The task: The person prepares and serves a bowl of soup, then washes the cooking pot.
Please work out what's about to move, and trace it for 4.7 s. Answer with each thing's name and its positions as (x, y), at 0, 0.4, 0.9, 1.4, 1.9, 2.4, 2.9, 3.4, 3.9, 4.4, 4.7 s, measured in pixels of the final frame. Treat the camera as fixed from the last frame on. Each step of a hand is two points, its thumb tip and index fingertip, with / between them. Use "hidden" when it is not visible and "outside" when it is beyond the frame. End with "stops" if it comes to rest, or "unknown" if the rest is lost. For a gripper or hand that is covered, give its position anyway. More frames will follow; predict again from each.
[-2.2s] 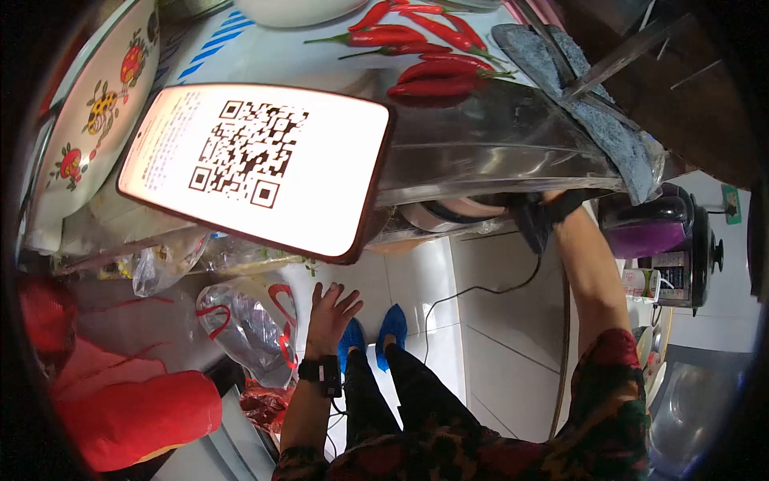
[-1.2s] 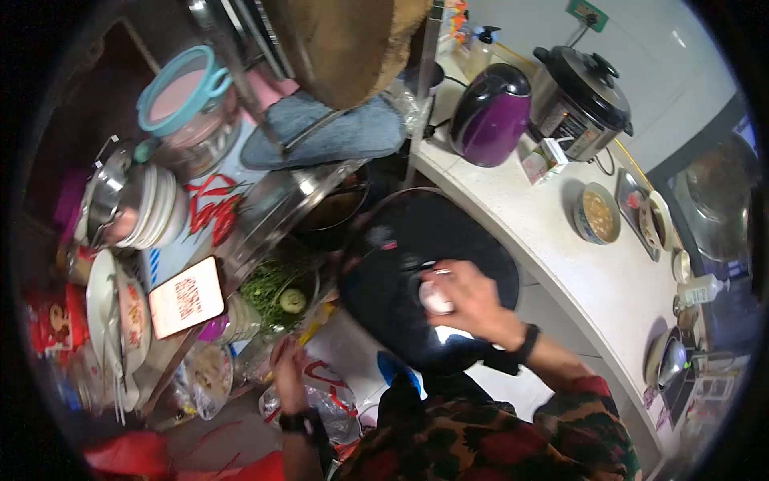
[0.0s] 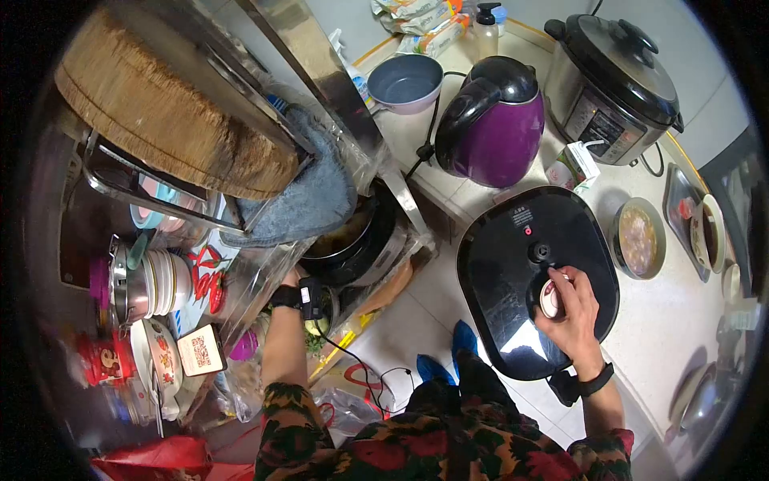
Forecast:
black square lid with pink knob: (537, 283) (538, 285) (544, 334) (630, 384) (661, 329) stops
black inner cooking pot: (345, 238) (321, 259) (349, 364) (422, 434) (560, 444) (596, 449) (652, 440) (679, 418) (684, 399) stops
steel ladle with black handle: hidden hidden (351, 323) (351, 323) (454, 354) (514, 361) (602, 392) (653, 400) (679, 400) (690, 410) (690, 410)
stacked steel basins with green-handled scoop: (697, 400) (697, 400) (697, 400) (697, 400) (697, 400) (697, 400) (700, 387) (721, 338) stops
grey cabinet door: hidden hidden hidden hidden hidden hidden hidden hidden (624, 428) (625, 444) (613, 469)
grey cabinet door: hidden hidden hidden hidden hidden hidden hidden hidden hidden (623, 411) (591, 372)
left hand: (286, 239)/(282, 232) (272, 276)/(266, 270) (301, 380)/(303, 386) (352, 436)/(351, 437) (477, 463)/(476, 472) (543, 459)/(544, 463) (627, 459)/(634, 450) (665, 437)/(668, 435) (686, 408)/(682, 413) (613, 431)/(616, 423) (617, 394)/(617, 388)
right hand: (545, 307)/(555, 272) (545, 309)/(553, 274) (547, 366)/(562, 340) (633, 403)/(655, 386) (667, 340)/(684, 325) (655, 426)/(661, 419) (687, 410)/(684, 404) (681, 429)/(680, 424) (623, 411)/(626, 401) (606, 446)/(605, 446) outside

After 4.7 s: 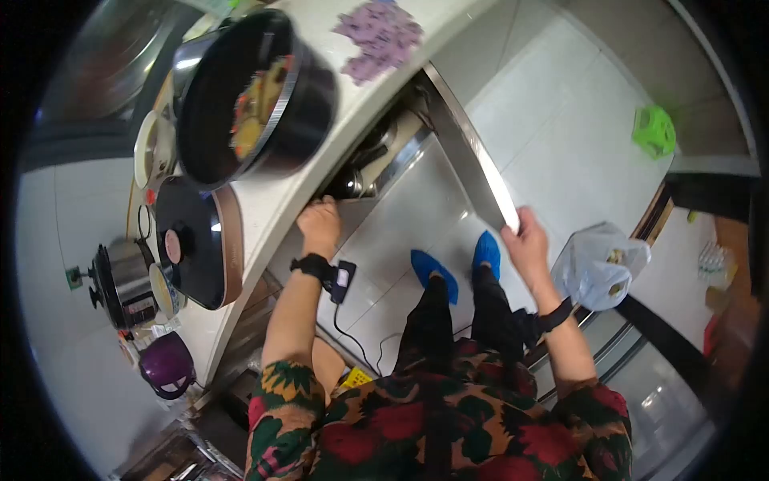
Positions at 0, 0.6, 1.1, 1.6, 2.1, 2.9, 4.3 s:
black inner cooking pot: (255, 101) (255, 101) (255, 101) (255, 101) (255, 101) (255, 101) (218, 110)
steel ladle with black handle: (263, 66) (263, 66) (263, 66) (263, 66) (263, 66) (263, 66) (215, 85)
grey cabinet door: (469, 156) (500, 131) (481, 121) (463, 133) (346, 180) hidden hidden
grey cabinet door: (310, 238) (325, 308) (325, 308) (325, 308) (325, 308) (340, 294) hidden
white bowl: hidden (289, 208) (305, 215) (326, 224) (400, 286) outside outside
left hand: (319, 203)/(315, 203) (347, 220)/(321, 217) (291, 174)/(287, 176) (350, 245)/(345, 251) (426, 341)/(416, 330) (323, 321)/(324, 327) (238, 142)/(243, 138)
right hand: (514, 212)/(521, 204) (554, 181)/(558, 170) (542, 194)/(548, 183) (518, 212)/(524, 197) (461, 284)/(442, 224) outside (231, 6)/(219, 11)

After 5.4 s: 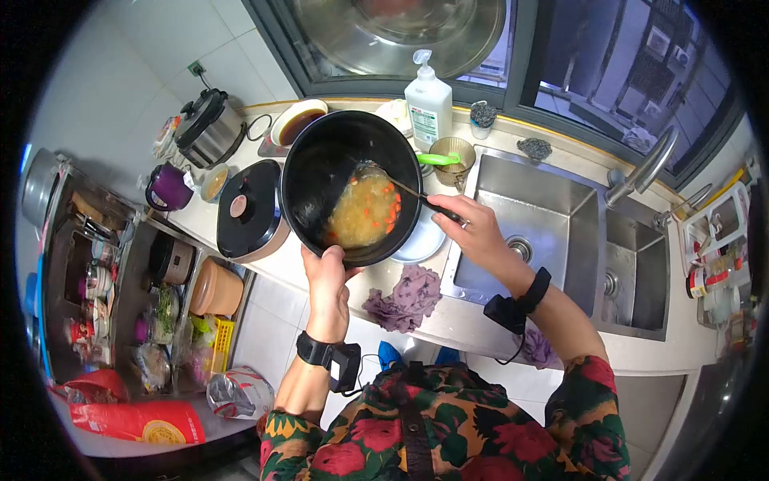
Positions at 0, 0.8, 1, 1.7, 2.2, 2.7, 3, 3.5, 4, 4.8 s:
black inner cooking pot: (351, 188) (334, 195) (333, 197) (341, 199) (357, 194) (373, 180) (365, 180) (353, 182) (437, 190) (552, 238)
steel ladle with black handle: (413, 194) (414, 190) (417, 186) (435, 203) (431, 202) (420, 226) (451, 249) (424, 215) (500, 235) (570, 262)
left hand: (340, 251)/(329, 227) (343, 256)/(313, 243) (346, 256)/(314, 245) (368, 259)/(317, 259) (372, 255)/(324, 244) (372, 245)/(326, 224) (364, 239)/(318, 225) (354, 250)/(315, 224) (407, 267)/(399, 235) (524, 268)/(526, 269)
right hand: (440, 218)/(435, 199) (445, 167)/(440, 172) (451, 161)/(446, 164) (468, 211)/(461, 200) (464, 235)/(459, 221) (453, 257)/(445, 245) (491, 287)/(481, 277) (455, 258)/(453, 239) (527, 286)/(526, 268) (645, 239)/(634, 244)

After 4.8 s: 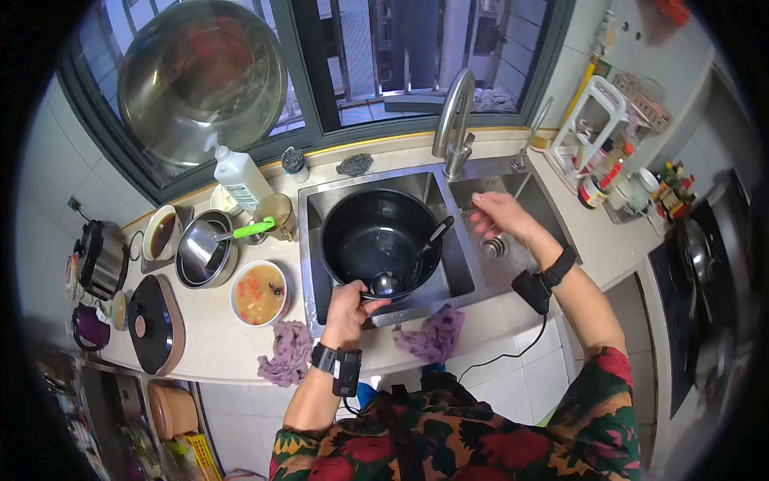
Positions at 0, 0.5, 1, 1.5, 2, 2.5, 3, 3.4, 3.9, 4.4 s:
black inner cooking pot: (381, 244) (396, 251) (388, 255) (388, 255) (388, 255) (388, 255) hidden hidden hidden hidden
steel ladle with black handle: (417, 255) (388, 244) (388, 244) (388, 244) (388, 244) (388, 244) hidden hidden hidden hidden
white bowl: (260, 293) (260, 293) (260, 293) (252, 300) (214, 372) outside outside outside hidden hidden
light purple cloth: (430, 335) (430, 335) (430, 335) (394, 332) (267, 296) (284, 290) (284, 290) (284, 290) hidden hidden
left hand: (363, 285)/(370, 283) (392, 285)/(392, 282) (283, 318)/(266, 322) (253, 324)/(243, 308) (227, 397)/(211, 382) outside outside outside unknown
right hand: (474, 195)/(470, 205) (483, 154)/(471, 138) (476, 273)/(464, 254) (414, 334)/(406, 324) (269, 310)/(261, 293) (255, 456)/(257, 456) outside outside unknown

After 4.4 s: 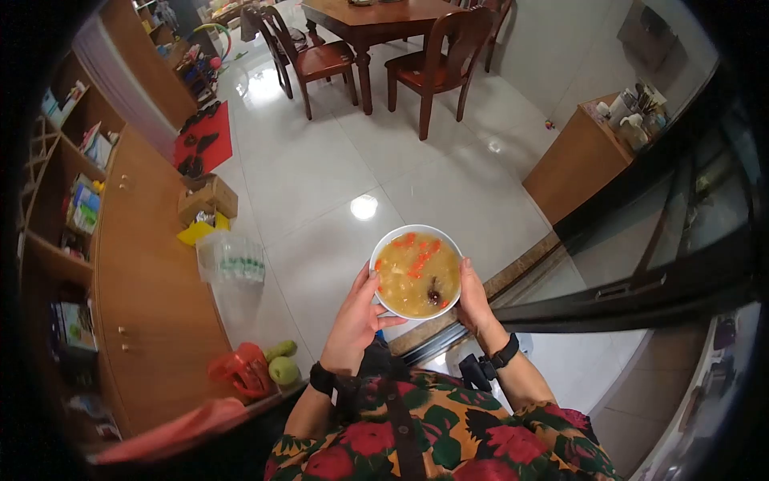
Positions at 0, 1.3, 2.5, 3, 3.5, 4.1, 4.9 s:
white bowl: (417, 272) (366, 25) (373, 1) (375, 0) (375, 0) hidden hidden
left hand: (377, 275)/(378, 263) (350, 25)/(353, 29) (364, 8)/(367, 7) (380, 10)/(382, 14) (387, 87)/(386, 95) (427, 221)/(423, 226) (500, 463)/(497, 459)
right hand: (468, 258)/(445, 256) (388, 21)/(386, 30) (382, 20)/(383, 23) (388, 36)/(391, 41) (380, 102)/(387, 109) (368, 238)/(374, 246) (434, 480)/(438, 476)

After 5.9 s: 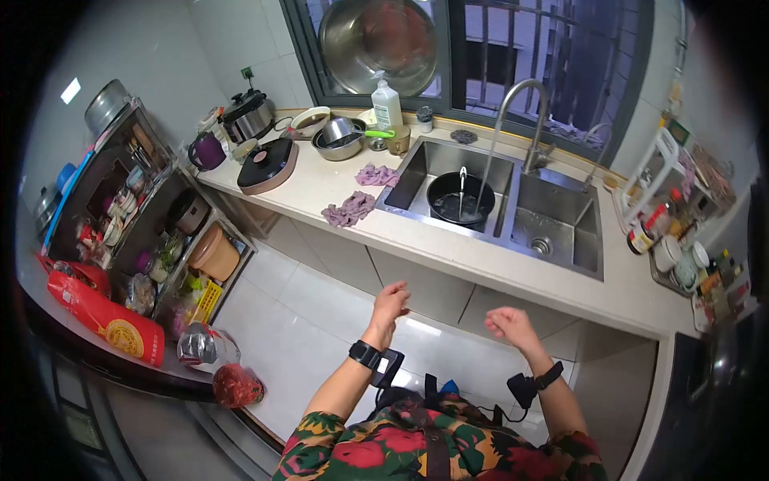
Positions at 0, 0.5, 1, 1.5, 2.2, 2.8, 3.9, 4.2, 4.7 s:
steel ladle with black handle: (461, 192) (461, 192) (461, 192) (461, 192) (461, 192) (454, 209) (455, 201) (451, 203) hidden
mauve patterned cloth: (348, 210) (343, 200) (312, 196) stops
light purple cloth: (377, 176) (377, 176) (381, 174) (474, 177) (488, 212) (486, 212) (465, 194) (467, 203) (453, 204)
left hand: (406, 299)/(405, 290) (353, 213)/(351, 201) (382, 178)/(384, 172) (468, 168)/(472, 168) (458, 203)/(462, 198) (443, 199)/(442, 200) (442, 212)/(451, 205) (436, 216)/(447, 206) (383, 165)/(386, 170)
right hand: (496, 323)/(489, 323) (486, 180)/(485, 182) (492, 168)/(489, 171) (485, 172)/(482, 171) (488, 207)/(488, 203) (488, 211)/(489, 202) (463, 193)/(466, 192) (469, 199)/(468, 203) (470, 211)/(468, 212)

